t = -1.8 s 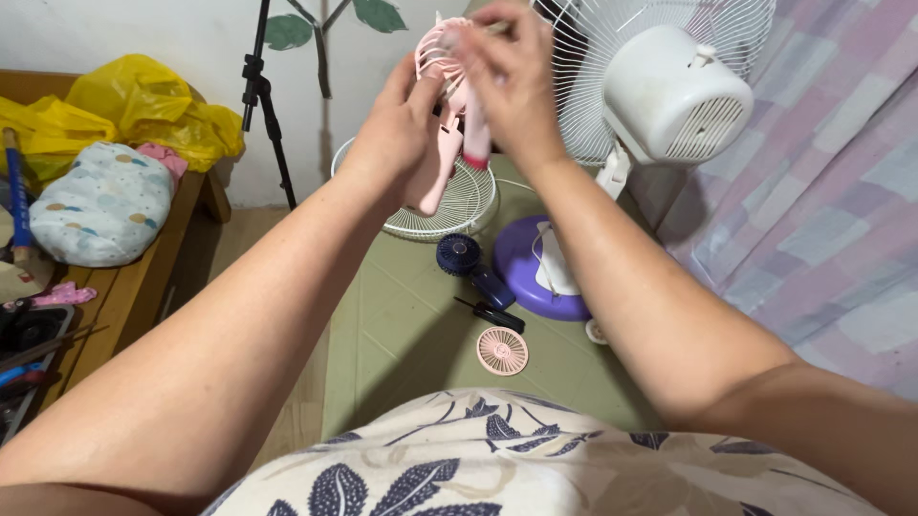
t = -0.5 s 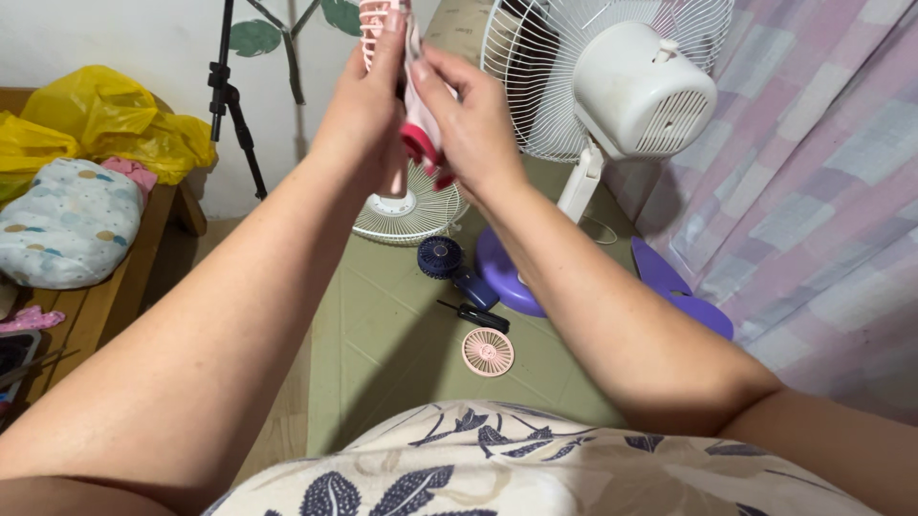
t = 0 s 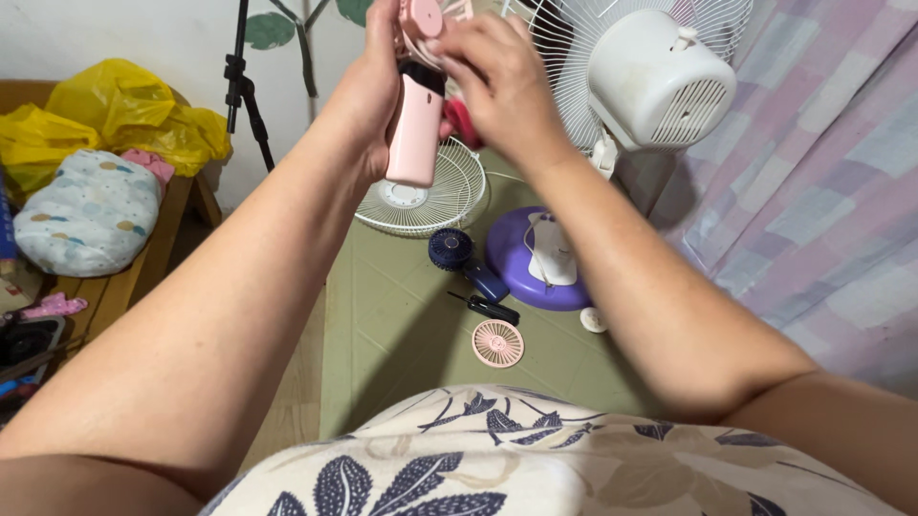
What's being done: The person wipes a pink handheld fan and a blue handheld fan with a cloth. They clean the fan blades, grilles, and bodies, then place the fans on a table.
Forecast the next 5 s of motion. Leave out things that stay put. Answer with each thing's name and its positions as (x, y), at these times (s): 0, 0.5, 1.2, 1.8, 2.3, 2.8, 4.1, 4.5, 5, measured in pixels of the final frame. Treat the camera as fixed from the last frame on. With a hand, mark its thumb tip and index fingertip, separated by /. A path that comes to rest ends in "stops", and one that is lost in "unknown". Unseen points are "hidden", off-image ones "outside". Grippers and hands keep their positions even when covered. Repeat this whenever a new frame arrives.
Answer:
pink handheld fan: (420, 83) (431, 90) (421, 99) (423, 104) (413, 108) (417, 117) (404, 101) stops
pale pink cloth with red trim: (458, 109) (511, 58) (472, 126) (467, 134) (458, 123) (452, 95) (446, 107) (451, 111) (433, 99)
left hand: outside/(446, 49) outside/(453, 64) (397, 8)/(447, 62) (397, 20)/(445, 70) (389, 28)/(435, 71) (407, 42)/(446, 66) (375, 11)/(421, 60) (372, 17)/(417, 64) (376, 27)/(426, 63)
right hand: (452, 63)/(446, 50) (490, 5)/(508, 16) (441, 77)/(434, 70) (445, 81)/(434, 64) (439, 75)/(439, 54) (428, 36)/(437, 19) (417, 65)/(426, 55) (426, 67)/(431, 61) (415, 80)/(423, 53)

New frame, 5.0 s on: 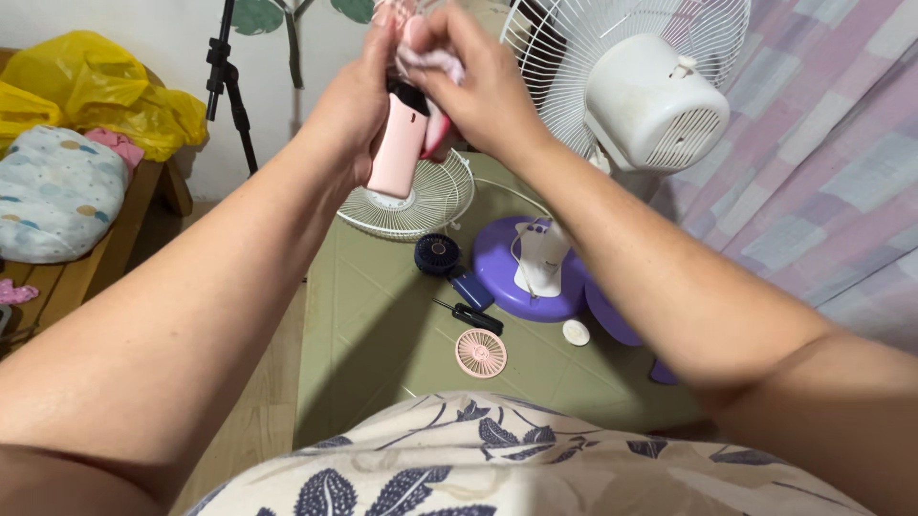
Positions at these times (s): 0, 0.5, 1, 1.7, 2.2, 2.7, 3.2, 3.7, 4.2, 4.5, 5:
pink handheld fan: (406, 100) (416, 100) (401, 103) (414, 122) (403, 116) (381, 39) (372, 43) (370, 46) (382, 57) (380, 64) (386, 77)
pale pink cloth with red trim: (436, 95) (452, 100) (441, 114) (445, 135) (443, 148) (445, 154) (448, 151) (458, 133) (471, 109) (472, 158) (485, 142)
left hand: (381, 18)/(431, 58) (389, 18)/(436, 46) (377, 25)/(420, 66) (398, 49)/(429, 92) (384, 56)/(424, 100) (407, 66)/(408, 54) (390, 64)/(402, 61) (388, 63)/(401, 64) (368, 40)/(406, 46) (369, 42)/(403, 49) (372, 49)/(405, 68)
right hand: (419, 75)/(428, 48) (414, 35)/(418, 16) (421, 74)/(431, 41) (434, 108)/(430, 95) (451, 146)/(440, 121) (426, 110)/(415, 74) (437, 110)/(434, 80) (472, 104)/(461, 74) (486, 52)/(486, 28) (447, 90)/(478, 51) (460, 65)/(463, 57)

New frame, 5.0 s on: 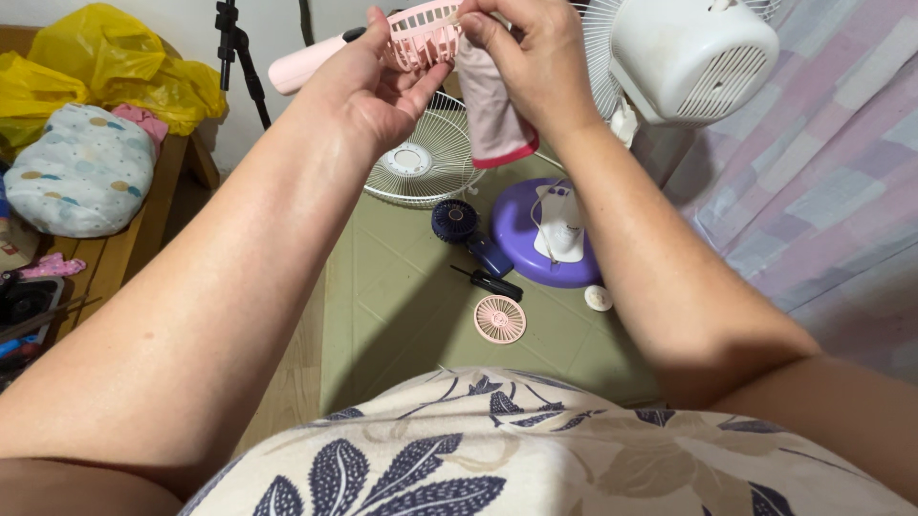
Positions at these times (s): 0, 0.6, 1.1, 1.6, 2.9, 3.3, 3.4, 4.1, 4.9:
pink handheld fan: (387, 39) (389, 40) (398, 17) hidden (426, 7) (433, 18) (433, 23) (382, 34) (464, 113)
pale pink cloth with red trim: (493, 106) (500, 101) (502, 110) (484, 113) (512, 101) (517, 109) (519, 110) (475, 133) (520, 118)
left hand: (371, 7)/(407, 27) (377, 1)/(410, 27) outside outside/(401, 22) outside outside/(423, 12) outside/(420, 22) (443, 48)/(427, 25) outside/(470, 39)
right hand: (465, 20)/(468, 10) (471, 4)/(475, 2) (476, 2)/(485, 4) (483, 3)/(473, 18) (470, 22)/(473, 5) (457, 37)/(458, 28) (458, 42)/(460, 32) (454, 36)/(446, 48) (485, 22)/(469, 32)

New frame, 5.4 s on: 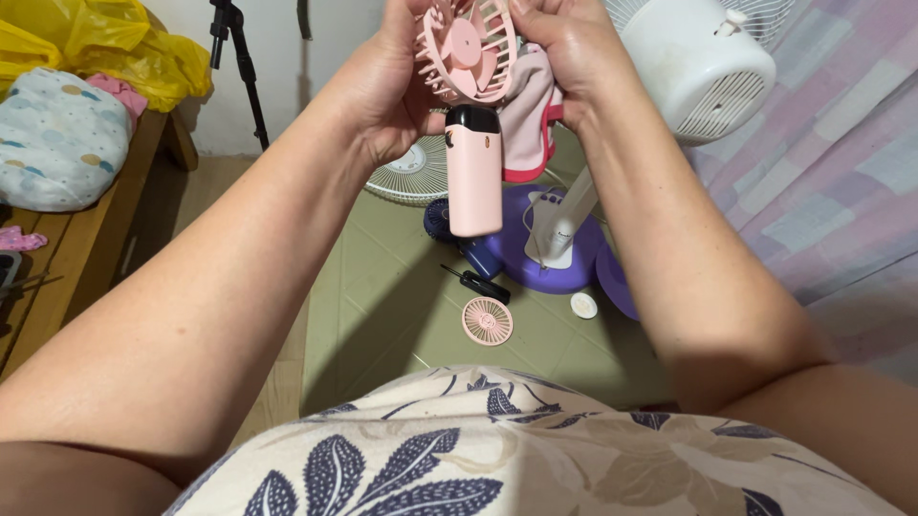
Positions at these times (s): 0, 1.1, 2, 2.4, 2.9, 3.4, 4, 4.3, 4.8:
pink handheld fan: (472, 118) (464, 115) (463, 99) (461, 98) (449, 101) (462, 74) (454, 100) (449, 84) (432, 105)
pale pink cloth with red trim: (529, 115) (537, 118) (524, 116) (528, 122) (553, 108) (523, 114) (527, 125) (516, 109) (555, 118)
left hand: outside/(485, 29) outside/(489, 28) outside/(503, 14) outside/(504, 21) outside/(490, 15) outside outside outside outside/(489, 11)
right hand: outside/(498, 10) outside/(503, 18) outside/(519, 1) outside outside outside outside outside (510, 21)/(498, 8)

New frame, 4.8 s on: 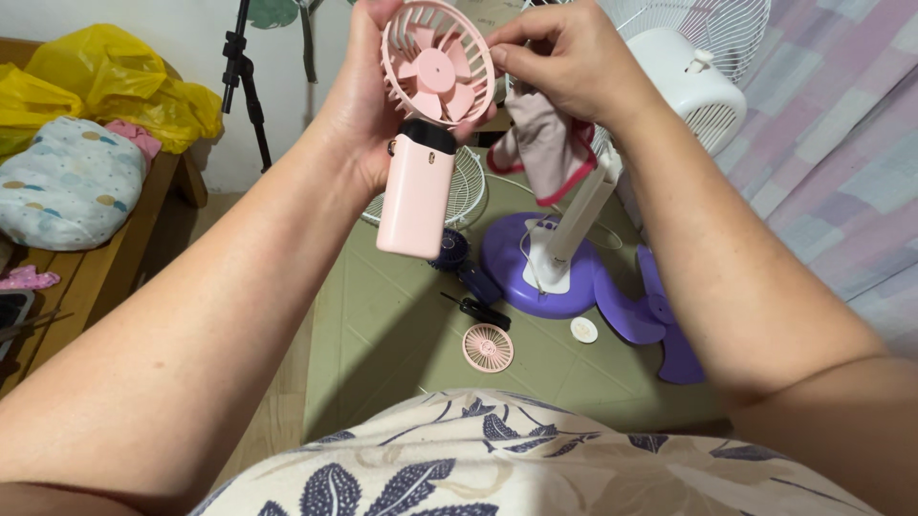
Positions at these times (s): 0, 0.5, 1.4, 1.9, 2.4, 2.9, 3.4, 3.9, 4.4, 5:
pink handheld fan: (427, 135) (427, 145) (404, 134) (411, 133) (414, 152) (409, 138) (418, 134) (408, 127) (422, 149) (421, 140)
pale pink cloth with red trim: (545, 143) (538, 152) (531, 150) (534, 157) (542, 166) (517, 160) (505, 150) (510, 176) (501, 171) (489, 151)
left hand: outside/(478, 49) outside/(479, 59) outside/(468, 58) outside/(477, 60) (468, 46)/(477, 85) outside/(462, 59) outside/(462, 44) outside/(435, 37) (377, 20)/(447, 71) (385, 15)/(437, 59)
right hand: (499, 57)/(488, 45) (499, 67)/(491, 71) (488, 74)/(482, 62) (501, 67)/(500, 60) (494, 103)/(496, 94) (488, 75)/(481, 72) (502, 51)/(482, 59) (510, 72)/(498, 82) (503, 57)/(489, 88) (448, 83)/(461, 58)

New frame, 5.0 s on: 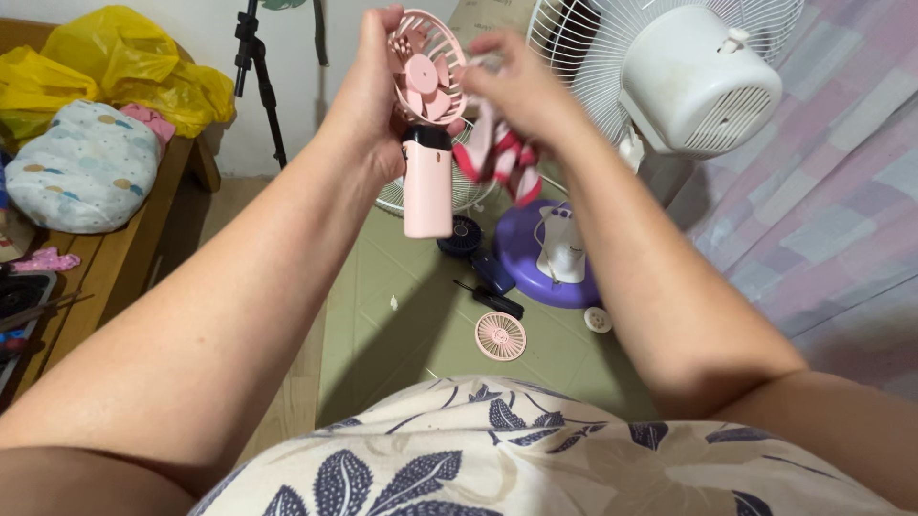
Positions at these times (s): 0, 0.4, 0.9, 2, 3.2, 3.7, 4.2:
pink handheld fan: (427, 132) (424, 133) (428, 122) (416, 144) (445, 168) (447, 165) (448, 179)
pale pink cloth with red trim: (496, 143) (478, 113) (461, 85) (408, 81) (453, 116) (464, 103) (464, 121)
left hand: (393, 3)/(445, 49) (395, 5)/(434, 40) outside/(443, 26) outside/(424, 30) (409, 47)/(453, 86) (432, 39)/(463, 78) (441, 62)/(466, 97)
right hand: (455, 74)/(469, 48) (444, 61)/(465, 62) (440, 51)/(453, 36) (398, 31)/(413, 18) (448, 130)/(443, 94) (468, 100)/(462, 72) (469, 110)/(457, 82)

